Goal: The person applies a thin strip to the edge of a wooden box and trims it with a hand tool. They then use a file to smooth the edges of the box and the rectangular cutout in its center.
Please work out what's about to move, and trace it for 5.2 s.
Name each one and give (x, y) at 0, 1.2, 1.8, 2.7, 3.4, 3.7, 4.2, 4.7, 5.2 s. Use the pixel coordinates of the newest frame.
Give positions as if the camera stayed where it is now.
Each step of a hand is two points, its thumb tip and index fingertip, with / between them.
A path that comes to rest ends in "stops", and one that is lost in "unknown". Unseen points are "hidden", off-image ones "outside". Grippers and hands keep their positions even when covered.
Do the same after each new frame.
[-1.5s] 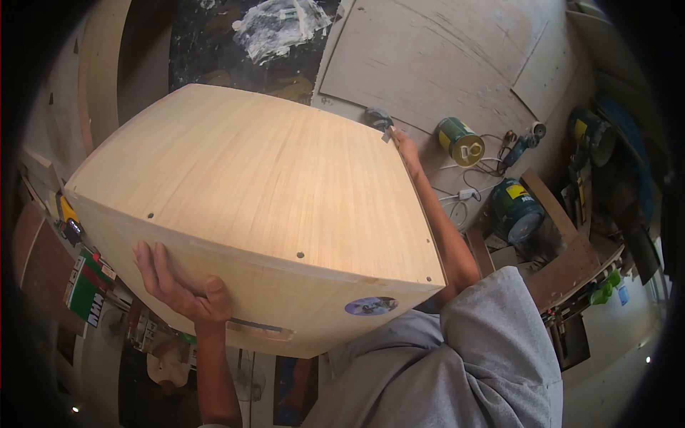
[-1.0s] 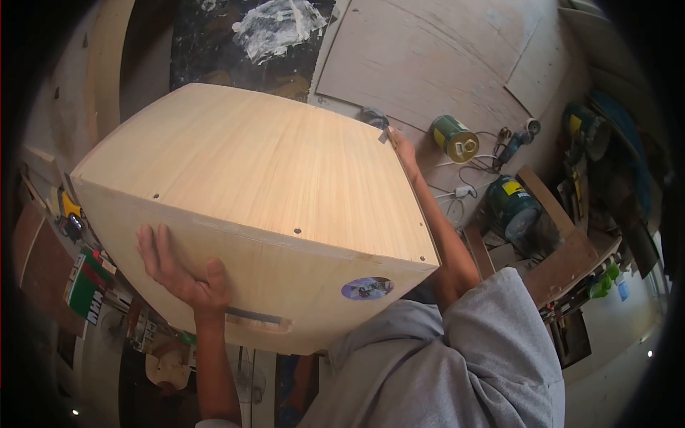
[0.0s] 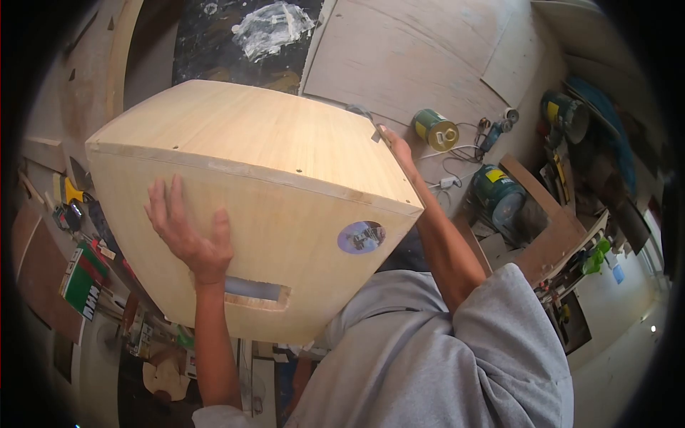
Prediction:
small wooden edge trimmer block: (379, 135) (402, 171) (412, 192) (415, 192) (421, 211) (423, 220) (426, 232) (470, 310) (475, 272)
right hand: (383, 127)/(370, 128) (410, 159)/(390, 161) (417, 169)/(402, 180) (416, 170)/(401, 177) (422, 179)/(407, 186) (426, 183)/(410, 190) (432, 194)/(413, 194) (487, 284)/(461, 253) (485, 255)/(474, 242)

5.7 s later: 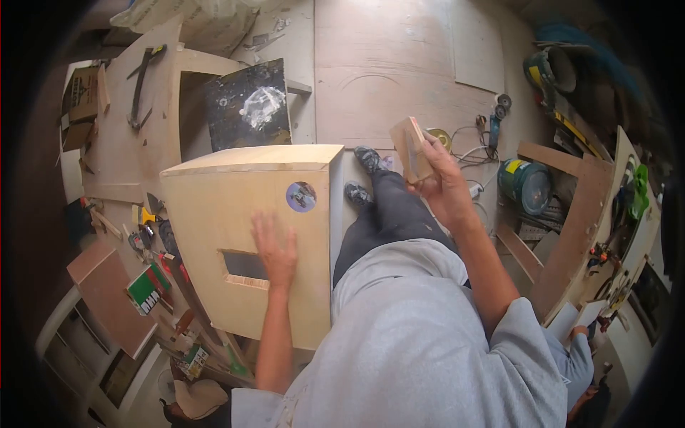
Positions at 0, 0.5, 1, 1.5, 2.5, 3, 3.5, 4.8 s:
small wooden edge trimmer block: (412, 150) (299, 301) (265, 332) (163, 150) (154, 142) stops
metal file with black and yellow handle: (144, 61) (144, 61) (144, 61) (144, 61) (144, 61) (144, 61) (144, 61) (132, 72)
left hand: (290, 230)/(269, 211) (279, 296)/(286, 274) (262, 333)/(264, 314) (302, 316)/(299, 316) (328, 312)/(334, 305) (330, 315)/(332, 308) (330, 341)/(331, 330) (332, 309)/(339, 309)
right hand: (428, 143)/(409, 135) (293, 286)/(302, 288) (259, 313)/(277, 311) (167, 134)/(178, 138) (201, 119)/(205, 111) (296, 102)/(303, 88) (191, 160)/(186, 153) (141, 74)/(134, 67)

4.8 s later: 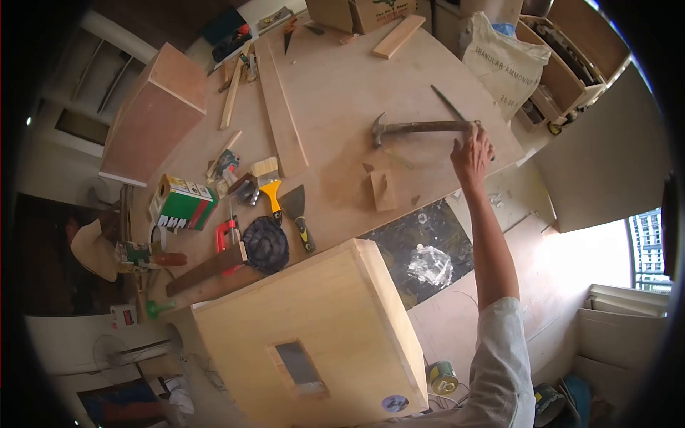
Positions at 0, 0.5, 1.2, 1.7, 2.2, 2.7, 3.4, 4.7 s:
metal file with black and yellow handle: (458, 116) (488, 122) (495, 300) (455, 400) (386, 422) outside outside (262, 423)
left hand: outside (299, 423)/(304, 422) (287, 424)/(291, 419) (255, 422)/(262, 415) outside/(279, 422) outside/(270, 425) (244, 426)/(245, 419) (254, 417)/(254, 408)
right hand: (461, 140)/(471, 126) (515, 150)/(517, 140) (487, 317)/(490, 321) (440, 402)/(443, 404) (379, 423)/(382, 426) outside outside outside

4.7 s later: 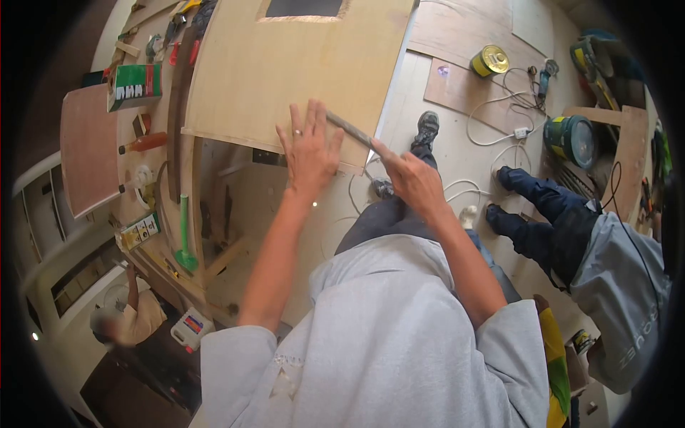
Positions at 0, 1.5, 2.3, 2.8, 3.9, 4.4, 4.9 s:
metal file with black and yellow handle: (364, 138) (397, 172) (389, 96) (404, 122) (423, 106) (418, 55) (414, 4)
left hand: (340, 133)/(319, 102) (374, 166)/(361, 132) (363, 88)/(346, 58) (382, 120)/(363, 86) (407, 101)/(383, 64) (399, 53)/(375, 23) (401, 0)/outside
right hand: (391, 168)/(377, 140) (416, 203)/(408, 177) (410, 120)/(400, 95) (425, 153)/(417, 123) (443, 138)/(435, 108) (443, 84)/(430, 57) (438, 32)/(425, 5)

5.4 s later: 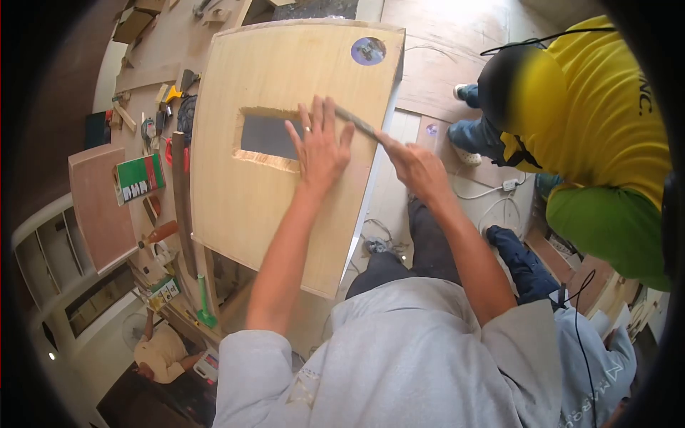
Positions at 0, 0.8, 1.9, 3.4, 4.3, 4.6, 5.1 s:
metal file with black and yellow handle: (370, 131) (379, 121) (394, 64) (428, 97) (393, 23) (414, 41) (411, 32)
left hand: (353, 130)/(329, 102) (365, 120)/(343, 89) (372, 62)/(349, 41) (403, 100)/(379, 72) (372, 39)/(346, 21) (400, 65)/(373, 42) (397, 59)/(368, 37)
right hand: (393, 155)/(379, 129) (405, 152)/(392, 127) (411, 89)/(399, 66) (447, 137)/(433, 110) (420, 49)/(401, 31) (449, 80)/(430, 61) (447, 64)/(427, 48)

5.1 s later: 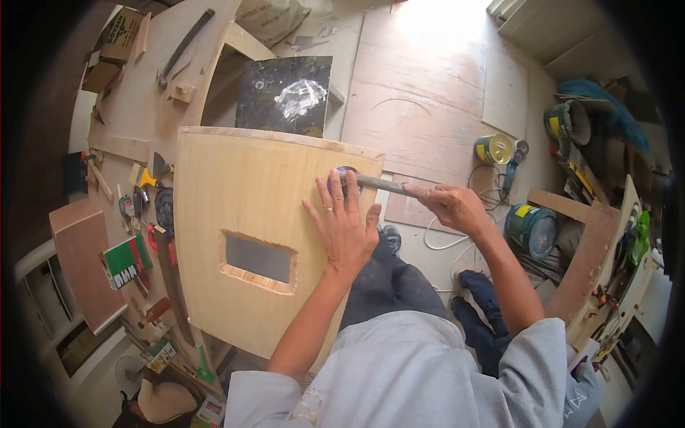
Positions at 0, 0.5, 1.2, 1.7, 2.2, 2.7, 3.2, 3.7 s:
metal file with black and yellow handle: (393, 187) (389, 181) (466, 224) (467, 279) (479, 267) (293, 233) (240, 258) (257, 321)
left hand: (375, 204)/(345, 172) (372, 200)/(343, 168) (374, 218)/(388, 193) (372, 142)/(364, 136) (377, 237)/(376, 202) (227, 296)/(206, 293) (232, 321)/(222, 319) (252, 340)/(240, 335)
right hand: (424, 202)/(406, 187) (418, 194)/(400, 180) (470, 249)/(471, 233) (464, 297)/(465, 286) (477, 285)/(479, 273) (342, 245)/(337, 219) (285, 258)/(262, 246) (322, 338)/(295, 337)

